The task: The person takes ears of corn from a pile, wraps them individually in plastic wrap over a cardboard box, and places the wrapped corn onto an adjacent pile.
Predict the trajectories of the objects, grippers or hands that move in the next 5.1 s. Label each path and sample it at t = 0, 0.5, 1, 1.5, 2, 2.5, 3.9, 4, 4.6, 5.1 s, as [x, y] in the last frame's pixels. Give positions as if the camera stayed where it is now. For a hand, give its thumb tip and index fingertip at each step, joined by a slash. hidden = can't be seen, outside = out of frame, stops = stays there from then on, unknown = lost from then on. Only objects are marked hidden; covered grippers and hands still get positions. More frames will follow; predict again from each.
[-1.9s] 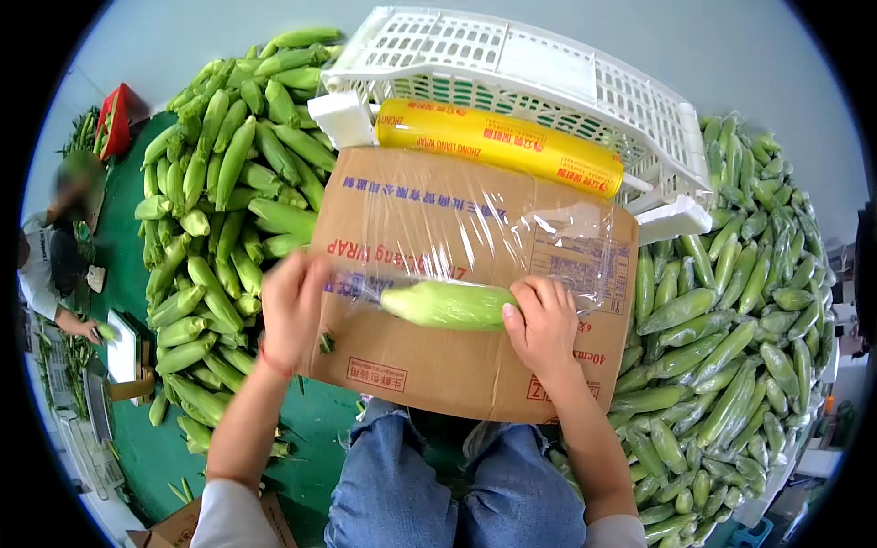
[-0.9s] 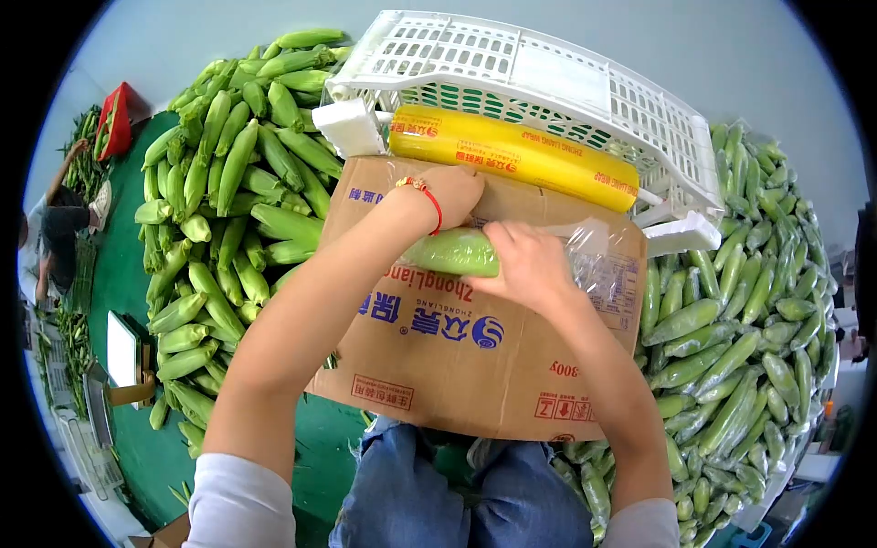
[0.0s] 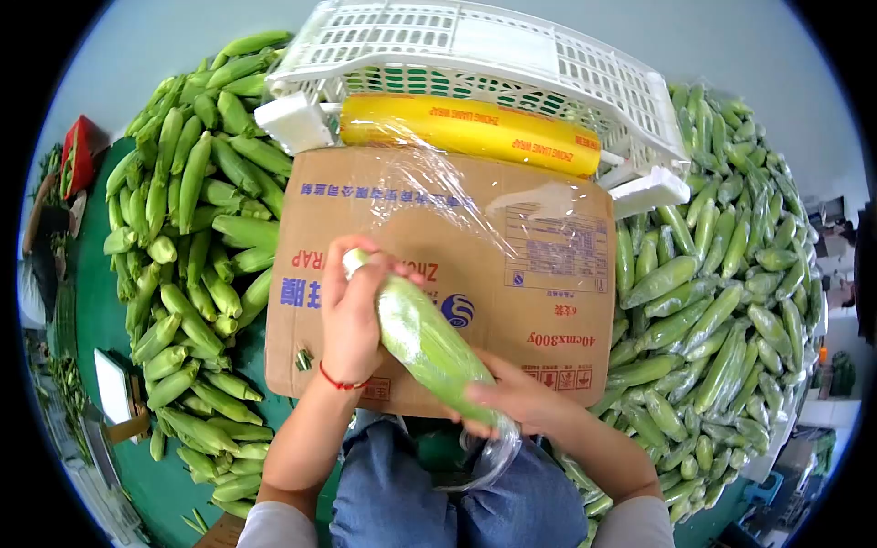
pale green ear of corn: [428, 342] [517, 366] hidden hidden hidden hidden hidden hidden hidden hidden
green ear of corn: hidden hidden hidden hidden [188, 294] [207, 288] [435, 298] [435, 317] [430, 294] [403, 253]
left hand: [378, 264]/[379, 245] [460, 399]/[449, 349] [475, 407]/[499, 364] [364, 194]/[361, 193] [291, 382]/[282, 374] [228, 299]/[202, 282] [412, 258]/[407, 255] [414, 294]/[407, 271] [433, 276]/[420, 249] [428, 214]/[431, 158]
right hand: [467, 380]/[432, 364] [585, 298]/[591, 260] [635, 410]/[669, 390] [541, 242]/[543, 230] [547, 382]/[548, 385] [549, 378]/[547, 380] [485, 277]/[490, 278] [485, 285]/[494, 293] [453, 316]/[459, 259] [439, 283]/[442, 230]

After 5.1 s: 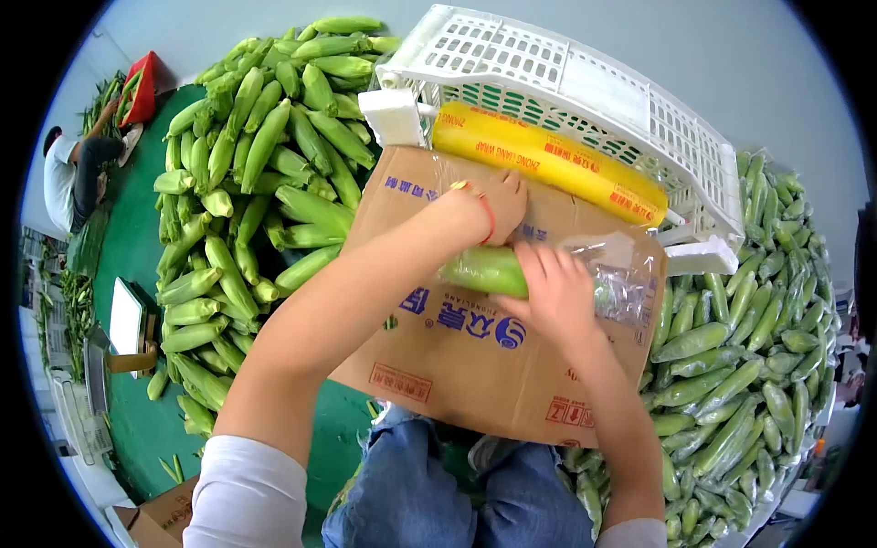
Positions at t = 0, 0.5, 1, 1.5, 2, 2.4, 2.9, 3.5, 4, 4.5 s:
green ear of corn: [493, 271] [487, 461] [530, 402] [619, 409] [723, 431] hidden hidden hidden hidden hidden
left hand: [504, 236]/[516, 183] [521, 249]/[530, 196] [482, 299]/[498, 281] [448, 362]/[468, 368] [569, 470]/[618, 447] [438, 416]/[460, 372] [399, 377]/[420, 351] [400, 340]/[419, 323] [381, 375]/[369, 342] [357, 424]/[350, 406]
right hand: [504, 303]/[520, 255] [498, 476]/[504, 428] [523, 365]/[452, 415] [651, 375]/[664, 336] [701, 424]/[705, 394] [682, 431]/[702, 417] [616, 402]/[634, 388] [601, 372]/[614, 359] [597, 388]/[603, 372] [493, 458]/[498, 453]

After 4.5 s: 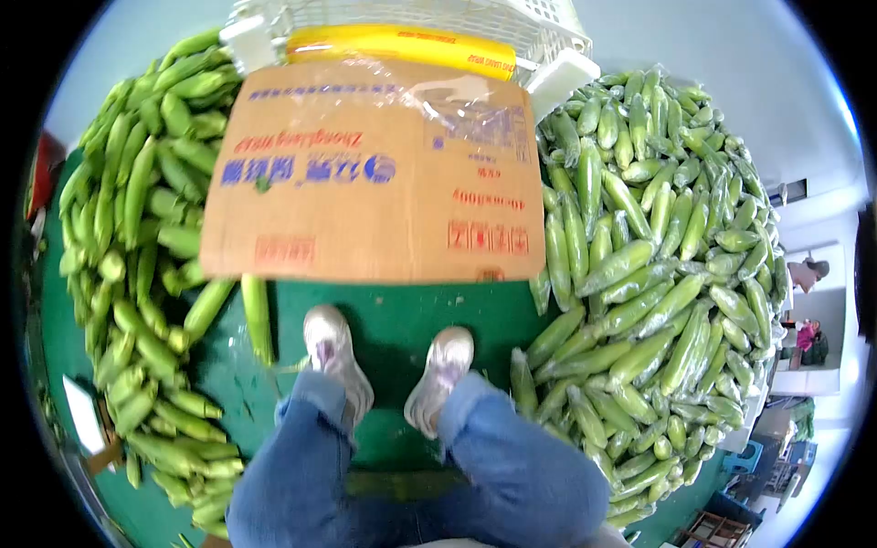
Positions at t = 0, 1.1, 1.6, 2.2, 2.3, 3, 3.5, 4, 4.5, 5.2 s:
plastic-wrapped ear of corn: hidden hidden hidden [622, 194] [601, 207] [446, 152] [398, 178] [359, 158] [371, 180] [398, 165]
left hand: [315, 446]/[301, 429] [277, 413]/[264, 394] [234, 372]/[220, 355] [183, 210]/[185, 148] [255, 193]/[269, 112] [419, 115]/[400, 82] [376, 86]/[392, 84] [319, 63]/[352, 79] [266, 67]/[336, 60] [374, 30]/[394, 57]
right hand: [473, 425]/[478, 419] [567, 286]/[567, 282] [556, 136]/[566, 126] [641, 202]/[632, 185] [640, 221]/[613, 199] [418, 170]/[437, 147] [369, 212]/[388, 176] [356, 199]/[370, 172] [362, 214]/[364, 194] [392, 226]/[371, 184]

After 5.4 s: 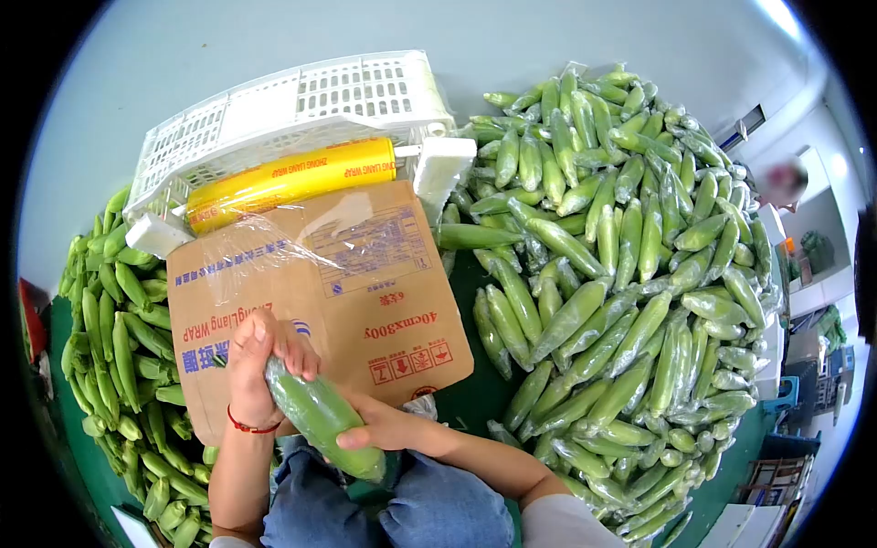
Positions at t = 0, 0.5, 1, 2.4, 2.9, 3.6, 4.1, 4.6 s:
plastic-wrapped ear of corn: [322, 416] [514, 271] hidden hidden hidden hidden hidden hidden
long green ear of corn: [259, 453] [259, 453] [259, 453] [259, 453] [228, 468] [316, 359] [272, 353] [295, 383]
yellow roll of plastic wrap: [290, 181] [290, 181] [290, 181] [290, 181] [290, 181] [290, 181] [290, 181] [284, 197]
left hand: [248, 317]/[277, 335] [277, 374]/[242, 316] [250, 398]/[228, 363] [244, 454]/[228, 449] [237, 484]/[240, 478] [297, 383]/[305, 343] [229, 386]/[222, 378] [285, 391]/[261, 356]
right hand: [334, 438]/[306, 385] [517, 307]/[534, 258] [399, 344]/[398, 331] [414, 372]/[412, 366] [407, 379]/[406, 367] [374, 375]/[373, 355] [311, 321]/[326, 315] [303, 349]/[323, 331]

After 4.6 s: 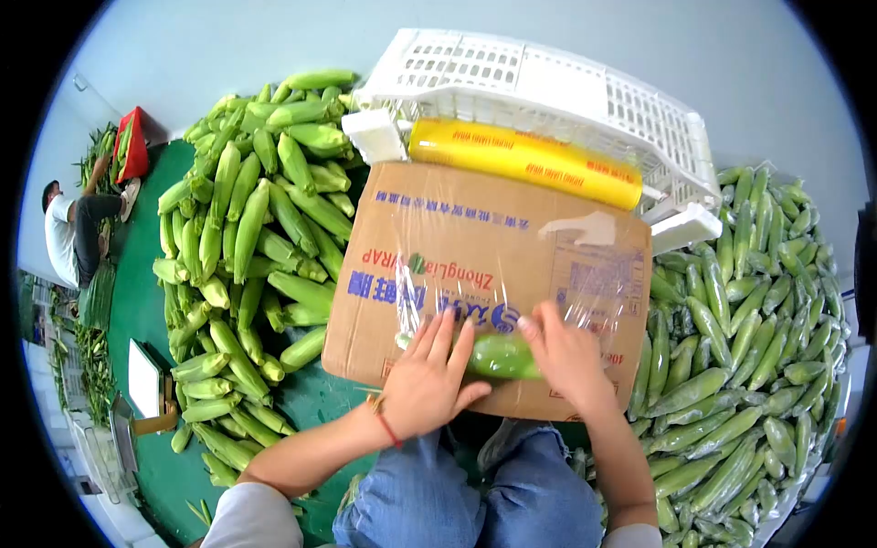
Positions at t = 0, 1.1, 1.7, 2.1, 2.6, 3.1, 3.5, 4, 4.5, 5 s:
long green ear of corn: [486, 355] [473, 311] [516, 346] [491, 343] [572, 368] [654, 390] [683, 344] hidden hidden hidden
left hand: [478, 361]/[469, 315] [486, 248]/[500, 193] [503, 284]/[500, 211] [408, 274]/[422, 268] [517, 414]/[508, 352] [591, 414]/[583, 397] [638, 373]/[646, 345] [427, 405]/[435, 358] [397, 323]/[414, 297] [395, 295]/[385, 239]
right hand: [518, 327]/[539, 317] [488, 337]/[510, 300] [537, 330]/[480, 386] [561, 346]/[551, 329] [654, 307]/[657, 284] [740, 378]/[705, 343] [669, 367]/[659, 331] [654, 342]/[674, 314] [618, 332]/[634, 314] [622, 280]/[637, 264]

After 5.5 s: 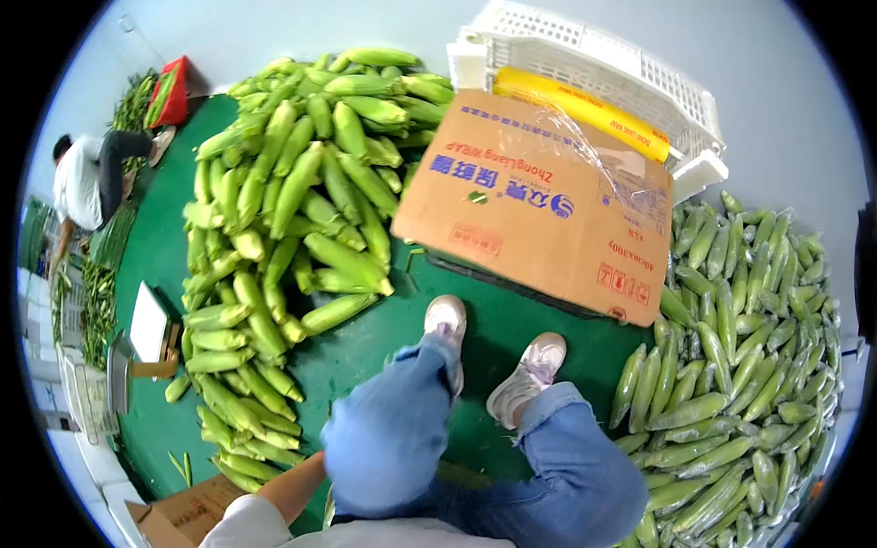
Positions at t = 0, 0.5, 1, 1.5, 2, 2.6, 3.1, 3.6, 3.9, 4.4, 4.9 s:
left hand: [370, 438]/[367, 438] [401, 377]/[400, 378] [405, 322]/[407, 305] [379, 400]/[377, 412] [412, 296]/[407, 301] [355, 318]/[344, 317] [370, 405]/[365, 391] [429, 279]/[431, 269] [521, 136]/[524, 112] [539, 116]/[539, 98] [542, 113]/[536, 98]
right hand: [589, 432]/[587, 425] [612, 404]/[606, 401] [608, 391]/[602, 384] [608, 357]/[602, 355] [607, 354]/[601, 354] [609, 385]/[602, 380] [588, 415]/[581, 409] [634, 325]/[637, 319] [625, 176]/[637, 160] [620, 153]/[629, 141] [628, 148]/[632, 144]

